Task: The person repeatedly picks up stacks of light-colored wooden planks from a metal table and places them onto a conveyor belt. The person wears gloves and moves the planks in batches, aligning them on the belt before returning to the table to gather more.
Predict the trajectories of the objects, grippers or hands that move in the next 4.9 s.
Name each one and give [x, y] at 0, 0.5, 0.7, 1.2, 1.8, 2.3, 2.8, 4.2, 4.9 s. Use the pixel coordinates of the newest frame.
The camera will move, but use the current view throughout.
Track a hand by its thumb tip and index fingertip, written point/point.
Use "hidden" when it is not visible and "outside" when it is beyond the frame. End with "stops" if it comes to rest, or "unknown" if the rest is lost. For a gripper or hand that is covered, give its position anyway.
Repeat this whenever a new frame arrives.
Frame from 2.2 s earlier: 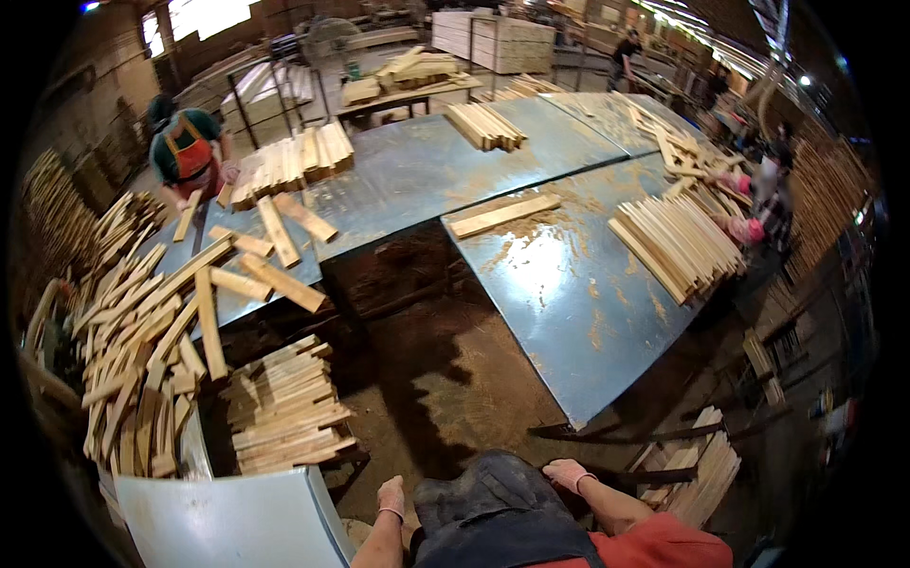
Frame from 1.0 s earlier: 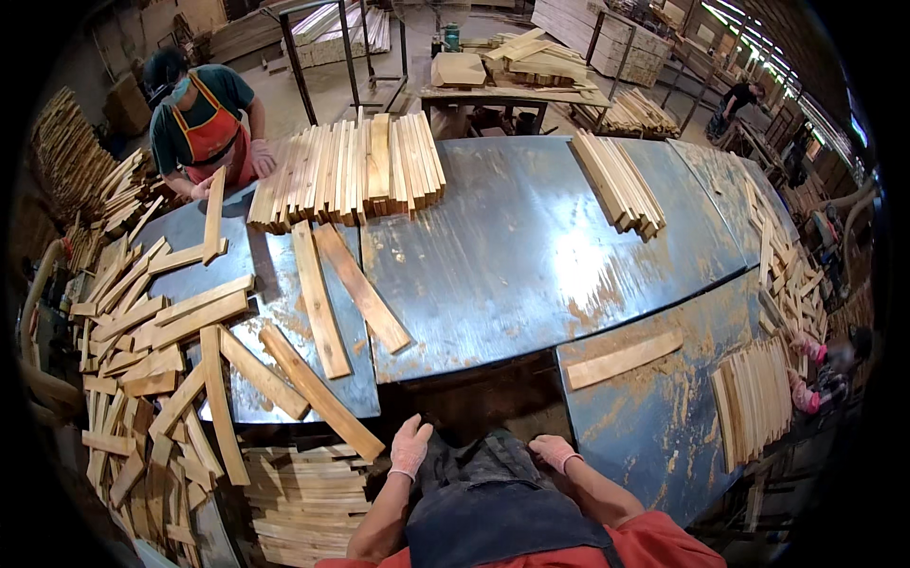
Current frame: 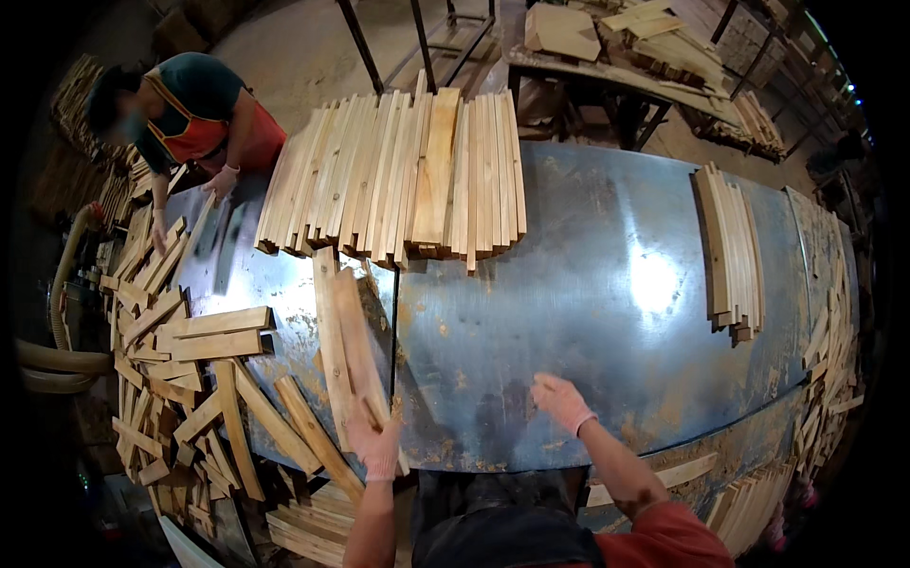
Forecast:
bundle of light wooden planks: [427, 175] [427, 175] [439, 175] [462, 182] [471, 197] [506, 317] [504, 374] [494, 367] [503, 372]
wide yellowish wooden plank: [435, 168] [435, 168] [435, 168] [464, 167] [477, 190] [523, 320] [521, 368] [686, 399] [675, 417]
flat pinkish wooden plank: [364, 362] [335, 365] stops
left hand: [395, 421]/[362, 399] [357, 328]/[329, 312] [346, 253]/[336, 255] [385, 241]/[371, 248] [417, 233]/[389, 242] [447, 377]/[405, 364] [438, 407]/[402, 383] [425, 403]/[398, 399] [407, 374]/[390, 358]
right hand: [534, 389]/[533, 384] [528, 240]/[540, 235] [521, 221]/[533, 216] [541, 183]/[552, 197] [552, 199]/[561, 214] [593, 350]/[600, 360] [528, 410]/[561, 385] [669, 441]/[697, 427] [609, 352]/[619, 339]

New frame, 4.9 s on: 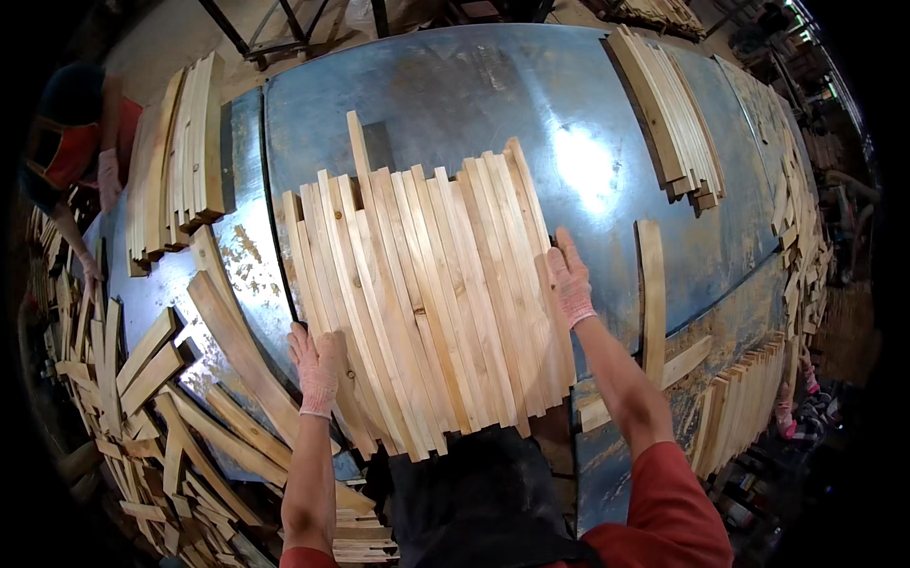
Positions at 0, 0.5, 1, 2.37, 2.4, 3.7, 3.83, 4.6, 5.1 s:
bundle of light wooden planks: [427, 305] [435, 302] [465, 333] outside outside outside outside outside outside
left hand: [325, 339]/[305, 326] [327, 345]/[332, 340] [345, 399]/[344, 382] outside outside outside outside outside outside
right hand: [551, 249]/[560, 231] [527, 268]/[533, 259] [543, 319]/[532, 303] outside outside outside outside outside outside

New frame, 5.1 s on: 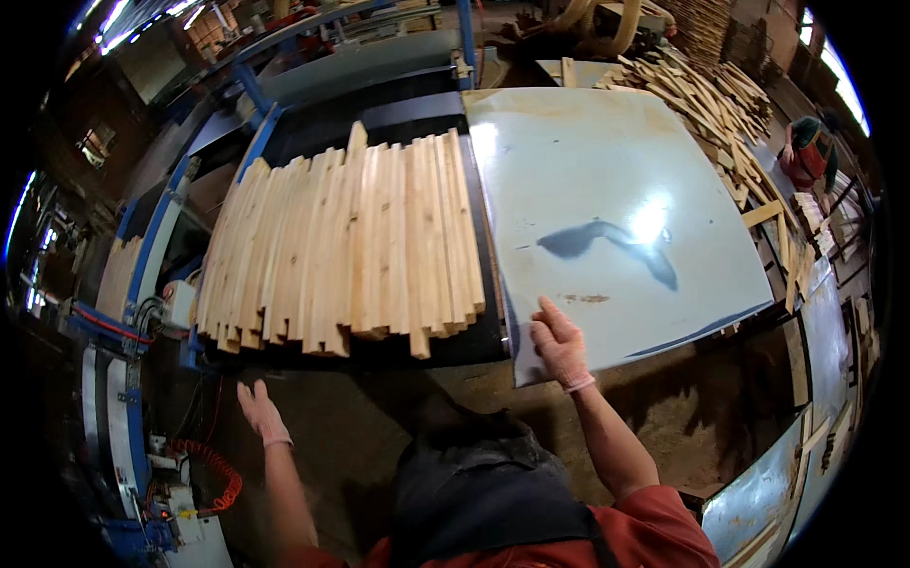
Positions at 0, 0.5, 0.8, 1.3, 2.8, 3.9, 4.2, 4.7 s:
bundle of light wooden planks: hidden hidden outside outside outside [748, 562] [745, 532] [751, 541]
left hand: [255, 383]/[239, 382] [332, 420]/[332, 419] [410, 426]/[412, 430] [533, 400]/[528, 401] [729, 507]/[731, 503] [729, 535]/[727, 532] [752, 498]/[749, 491] [755, 484]/[759, 473]
right hand: [533, 324]/[538, 300] [559, 423]/[562, 413] [532, 501]/[534, 501] [564, 521]/[558, 522] outside outside outside outside

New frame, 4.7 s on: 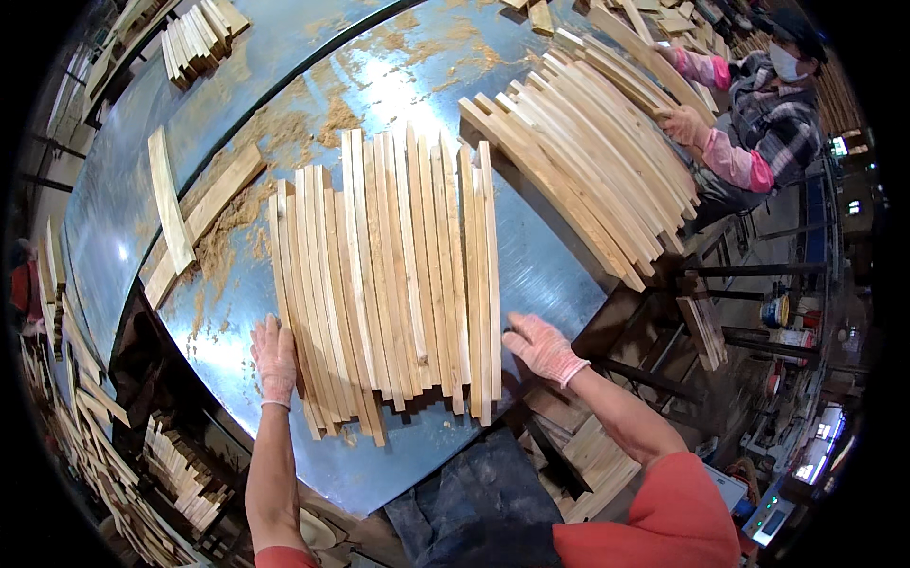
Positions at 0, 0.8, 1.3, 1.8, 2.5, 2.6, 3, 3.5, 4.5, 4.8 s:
bundle of light wooden planks: [387, 284] [405, 308] [359, 409] [268, 566] outside outside outside outside outside outside
left hand: [288, 337]/[272, 320] [329, 355]/[339, 351] [319, 483]/[320, 456] outside outside outside outside outside outside outside
right hand: [511, 328]/[518, 304] [491, 281]/[486, 267] [439, 359]/[428, 335] [268, 545]/[253, 514] outside outside outside outside outside outside

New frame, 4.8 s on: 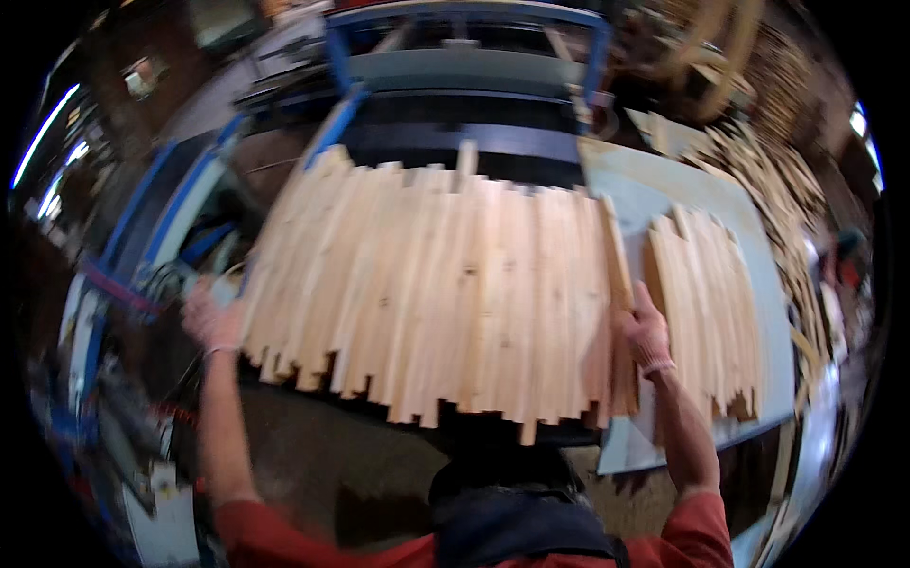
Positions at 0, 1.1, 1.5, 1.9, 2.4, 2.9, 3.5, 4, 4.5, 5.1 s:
bundle of light wooden planks: [462, 295] [472, 129] [472, 129] [472, 129] [472, 129] [472, 129] hidden hidden hidden hidden
bundle of light wooden planks: [704, 312] [704, 312] [704, 312] [704, 312] [697, 331] [679, 328] [670, 332] [665, 338] stops
small bunch of narrow planks: [614, 301] [582, 158] [582, 158] [582, 158] [582, 158] hidden hidden hidden hidden hidden
tan wooden plank: hidden hidden hidden hidden hidden [726, 333] [714, 310] [759, 322] [762, 349] [765, 345]
left hand: [229, 305]/[201, 286] [492, 402]/[508, 389] [600, 438]/[605, 426] [623, 417]/[619, 402] [630, 412]/[611, 390] [659, 271]/[644, 250] [679, 216]/[662, 209] [726, 195]/[716, 190] [748, 251]/[739, 235] [711, 226]/[697, 221]
right hand: [620, 310]/[630, 286] [700, 414]/[721, 393] [707, 444]/[721, 428] [701, 450]/[716, 425] [743, 417]/[756, 391] [707, 422]/[723, 386] [709, 419]/[722, 389] [757, 431]/[769, 407] [761, 434]/[776, 419] [742, 421]/[757, 394]

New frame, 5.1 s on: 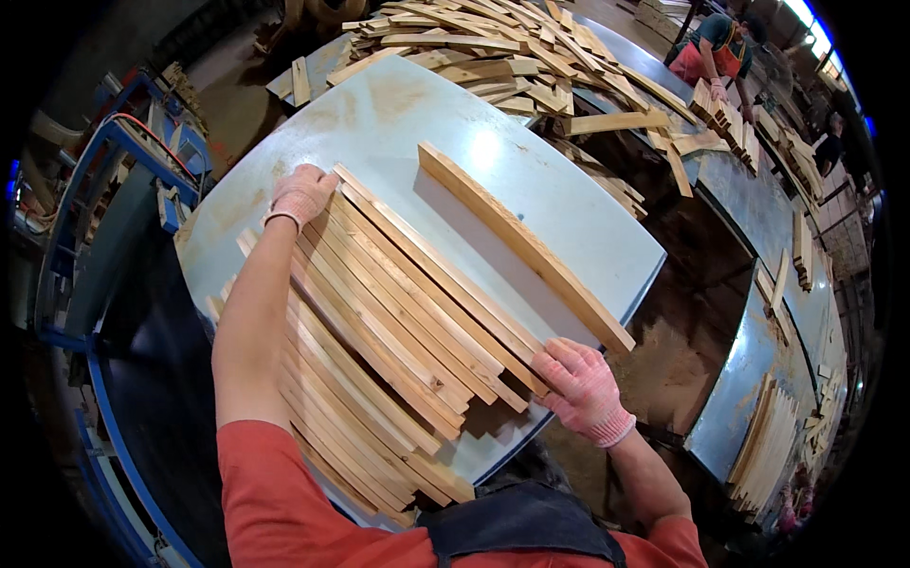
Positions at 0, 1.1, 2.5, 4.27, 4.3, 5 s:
bundle of light wooden planks: [384, 341] [384, 341] [366, 340] [361, 348] stops
pair of light wooden planks: [441, 277] [441, 272] [478, 308] [529, 244] stops
tan wooden plank: hidden hidden hidden [362, 318] [361, 316] [449, 300]
left hand: [334, 177]/[326, 181] [331, 178]/[322, 179] [298, 412]/[285, 391] [289, 207]/[273, 205] [285, 206]/[271, 204] [292, 88]/[273, 84]
right hand: [544, 400]/[539, 359] [539, 400]/[526, 359] [573, 404]/[584, 358] [461, 414]/[439, 389] [462, 418]/[438, 393] [566, 421]/[566, 375]

